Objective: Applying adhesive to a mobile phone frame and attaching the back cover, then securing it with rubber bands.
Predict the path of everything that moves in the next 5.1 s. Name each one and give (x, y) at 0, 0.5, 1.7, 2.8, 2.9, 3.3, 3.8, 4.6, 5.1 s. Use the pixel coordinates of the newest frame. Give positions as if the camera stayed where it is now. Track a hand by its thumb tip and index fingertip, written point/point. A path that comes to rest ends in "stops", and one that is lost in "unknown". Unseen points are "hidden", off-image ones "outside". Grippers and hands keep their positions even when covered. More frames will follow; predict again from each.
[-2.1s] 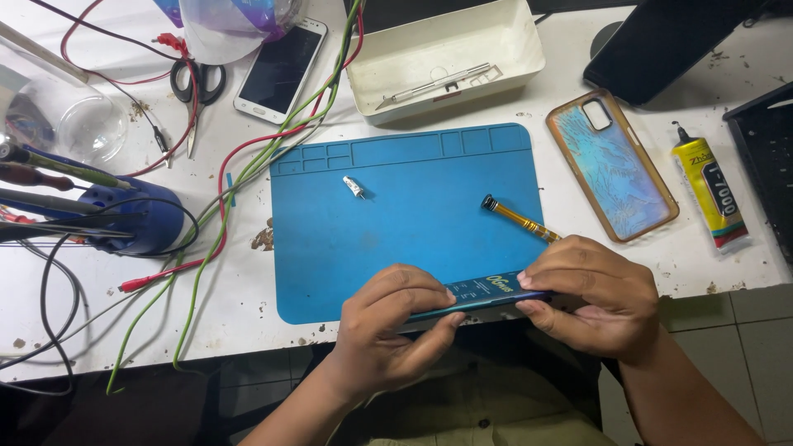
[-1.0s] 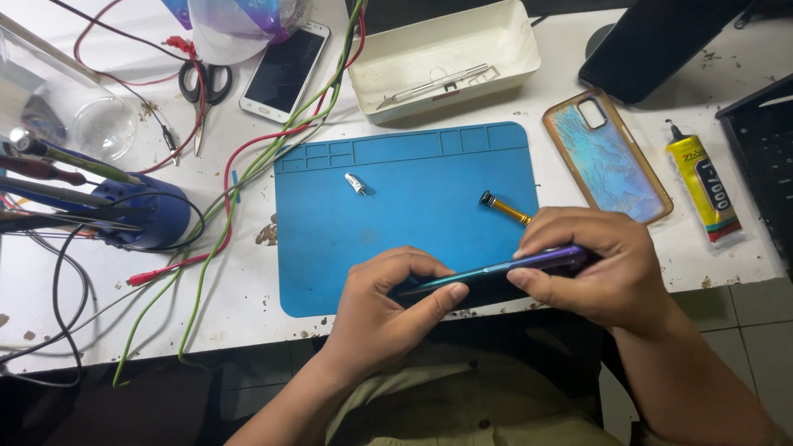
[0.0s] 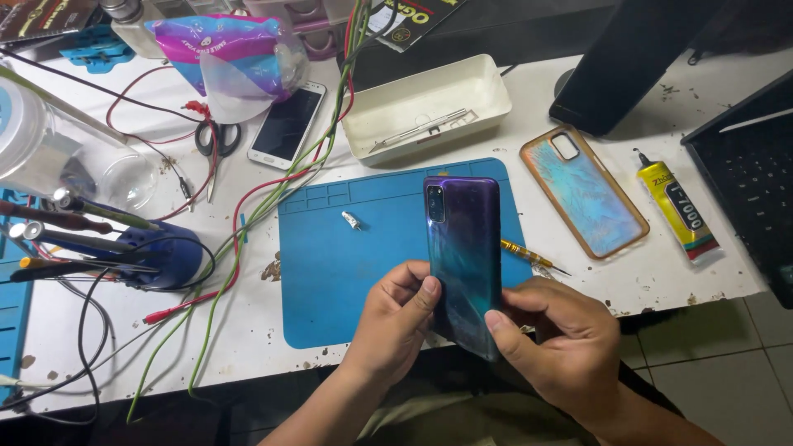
purple and teal smartphone: (465, 265) (466, 265) (493, 283) (495, 287) (495, 284) (494, 278) (491, 275) (491, 263) (443, 189)
left hand: (434, 281)/(447, 279) (444, 288)/(450, 281) (465, 295)/(471, 291) (483, 332)/(456, 355) (484, 331)/(456, 353) (483, 332)/(449, 355) (469, 319)/(440, 348) (482, 286)/(457, 307) (419, 193)/(414, 237)
right hand: (492, 317)/(497, 303) (500, 307)/(513, 314) (526, 285)/(550, 325) (524, 262)/(490, 276) (522, 259)/(490, 276) (524, 257)/(497, 279) (518, 265)/(486, 259) (528, 246)/(488, 242) (485, 164)/(466, 209)

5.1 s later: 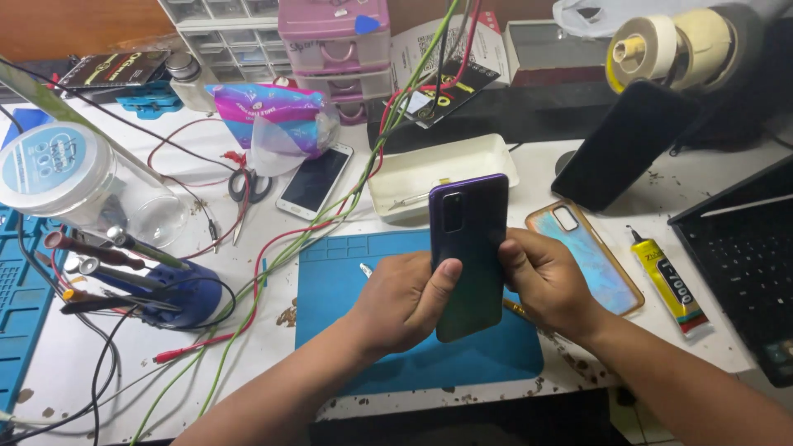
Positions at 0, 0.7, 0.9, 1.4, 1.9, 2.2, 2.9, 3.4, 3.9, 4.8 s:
purple and teal smartphone: (468, 258) (473, 271) (469, 266) (472, 266) (457, 285) (434, 277) (418, 253) (422, 257) (417, 251) (426, 267)
small clear plastic tub of supplies: hidden outside outside outside (519, 67) (521, 242) (509, 241) (509, 241) (509, 241) (521, 208)
left hand: (450, 261)/(440, 299) (452, 261)/(431, 297) (447, 257)/(425, 293) (454, 265)/(423, 300) (432, 271)/(403, 299) (404, 255)/(381, 291) (384, 234)/(392, 283) (386, 238)/(393, 286) (386, 234)/(374, 273) (393, 247)/(370, 282)
right hand: (507, 239)/(487, 276) (511, 251)/(518, 283) (539, 192)/(512, 200) outside (529, 143)/(532, 143) (556, 290)/(546, 281) (511, 231)/(522, 236) (506, 236)/(510, 235) (529, 204)/(529, 209) (556, 242)/(545, 222)

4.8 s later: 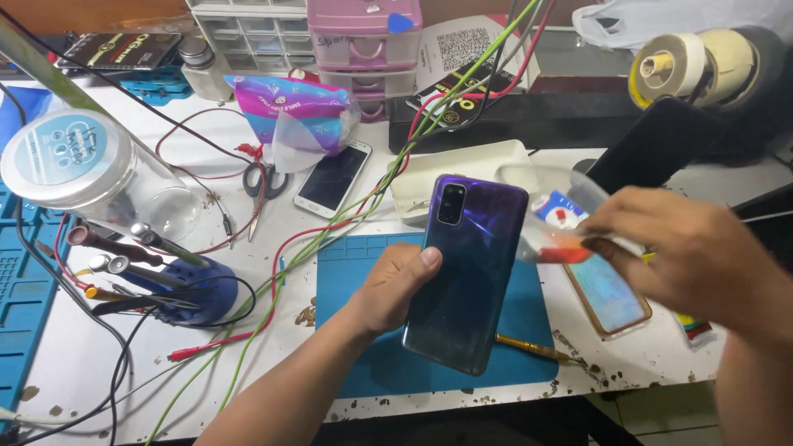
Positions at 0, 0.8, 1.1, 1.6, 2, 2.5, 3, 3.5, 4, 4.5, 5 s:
purple and teal smartphone: (466, 273) (470, 249) (499, 271) (508, 279) (494, 269) (452, 238) (451, 252) (453, 286) (455, 290) (499, 314) (510, 324)
yellow rubber band: hidden hidden hidden hidden hidden hidden hidden (508, 282) (504, 295) (525, 264) (511, 265)
left hand: (435, 252)/(406, 285) (451, 245)/(435, 290) (488, 281)/(457, 313) (502, 301)/(471, 305) (485, 273)/(474, 262) (459, 243)/(451, 233) (452, 253)/(454, 235) (447, 282)/(458, 278) (448, 284)/(456, 286) (492, 326)/(516, 269) (501, 335)/(523, 295)
right hand: (592, 250)/(581, 230) (492, 2)/(490, 9) (540, 260)/(532, 215) (528, 275)/(523, 259) (510, 271)/(510, 254) (495, 239)/(487, 236) (473, 295)/(466, 303) (515, 284)/(504, 265) (519, 307)/(504, 291) (531, 280)/(528, 260) (532, 297)/(519, 266)

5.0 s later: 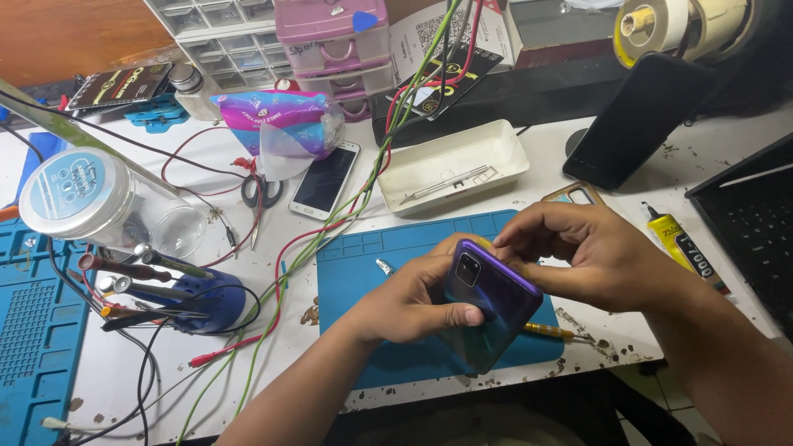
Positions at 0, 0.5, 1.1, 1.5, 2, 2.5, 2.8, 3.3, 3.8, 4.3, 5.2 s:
purple and teal smartphone: (488, 305) (495, 309) (495, 319) (494, 301) (493, 299) (496, 300) (495, 298) (504, 315) (492, 297) (514, 326) (482, 264)
yellow rubber band: (488, 247) (505, 259) (517, 263) (513, 250) (511, 251) (514, 241) (504, 244) (515, 246) (515, 247) (514, 249) (472, 257)
left hand: (477, 317)/(501, 276) (482, 324)/(506, 289) (484, 334)/(500, 309) (484, 312)/(499, 288) (487, 310)/(500, 289) (488, 313)/(507, 282) (488, 307)/(505, 282) (497, 328)/(510, 303) (490, 306)/(501, 281) (503, 341)/(519, 318) (484, 264)/(481, 245)
right hand: (511, 276)/(496, 247) (510, 276)/(514, 261) (514, 264)/(514, 248) (522, 266)/(521, 239) (515, 270)/(524, 254) (527, 251)/(534, 227) (515, 260)/(519, 241) (520, 242)/(526, 226) (507, 239)/(521, 231) (508, 229)/(539, 211) (508, 321)/(505, 310)

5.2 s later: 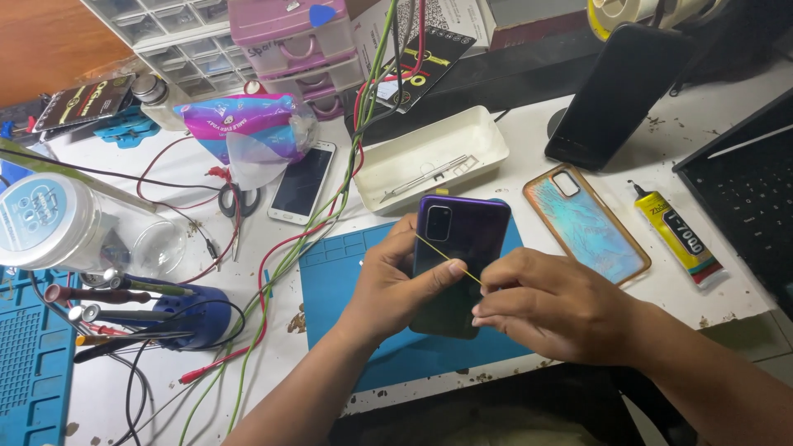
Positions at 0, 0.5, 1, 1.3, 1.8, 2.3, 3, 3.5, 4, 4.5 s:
purple and teal smartphone: (457, 264) (457, 260) (452, 250) (419, 243) (429, 248) (448, 272) (435, 262) (458, 265) (476, 277) (463, 275)
yellow rubber band: (446, 258) (446, 270) (447, 255) (456, 245) (490, 270) (503, 258) (436, 249) (462, 264) (477, 276) (465, 279)
left hand: (459, 265)/(456, 244) (458, 262)/(418, 245) (450, 259)/(450, 247) (404, 229)/(423, 218) (410, 254)/(413, 253) (461, 279)/(466, 266) (437, 260)/(432, 251) (441, 251)/(453, 237) (441, 280)/(447, 286) (451, 283)/(455, 278)
right hand: (487, 322)/(481, 313) (496, 298)/(474, 328) (484, 287)/(472, 298) (509, 302)/(517, 279) (581, 254)/(547, 272) (515, 299)/(505, 275) (510, 307)/(511, 256) (487, 242)/(470, 219) (508, 238)/(483, 221) (486, 235)/(465, 228)

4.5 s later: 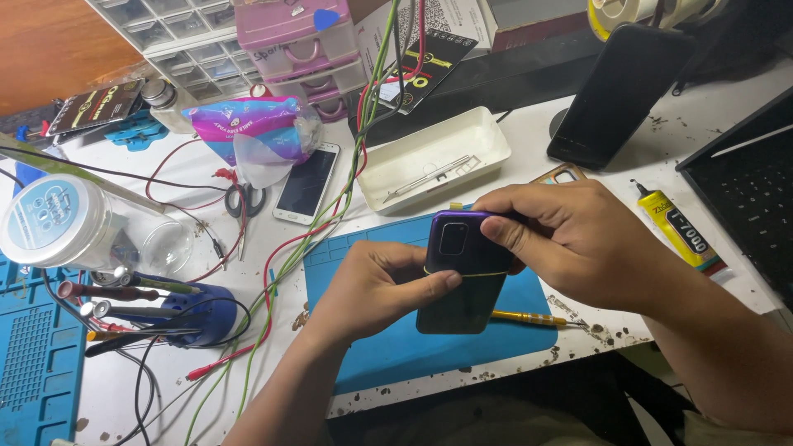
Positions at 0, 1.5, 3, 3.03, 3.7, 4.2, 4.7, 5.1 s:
purple and teal smartphone: (465, 270) (468, 238) (481, 224) (480, 224) (481, 225) (487, 242) stops
yellow rubber band: (467, 274) (468, 237) (479, 237) (478, 237) (481, 231) (484, 248) (482, 250) (476, 258)
left hand: (453, 279)/(457, 274) (436, 251)/(447, 231) (452, 272)/(440, 263) (452, 272)/(439, 265) (462, 276)/(441, 255) (460, 284)/(438, 270) stops
right hand: (487, 230)/(467, 223) (500, 256)/(489, 227) (487, 251)/(473, 232) (486, 251)/(472, 234) (501, 242)/(488, 211) (500, 269)/(479, 263) (502, 276)/(479, 264) (513, 271)/(483, 255)

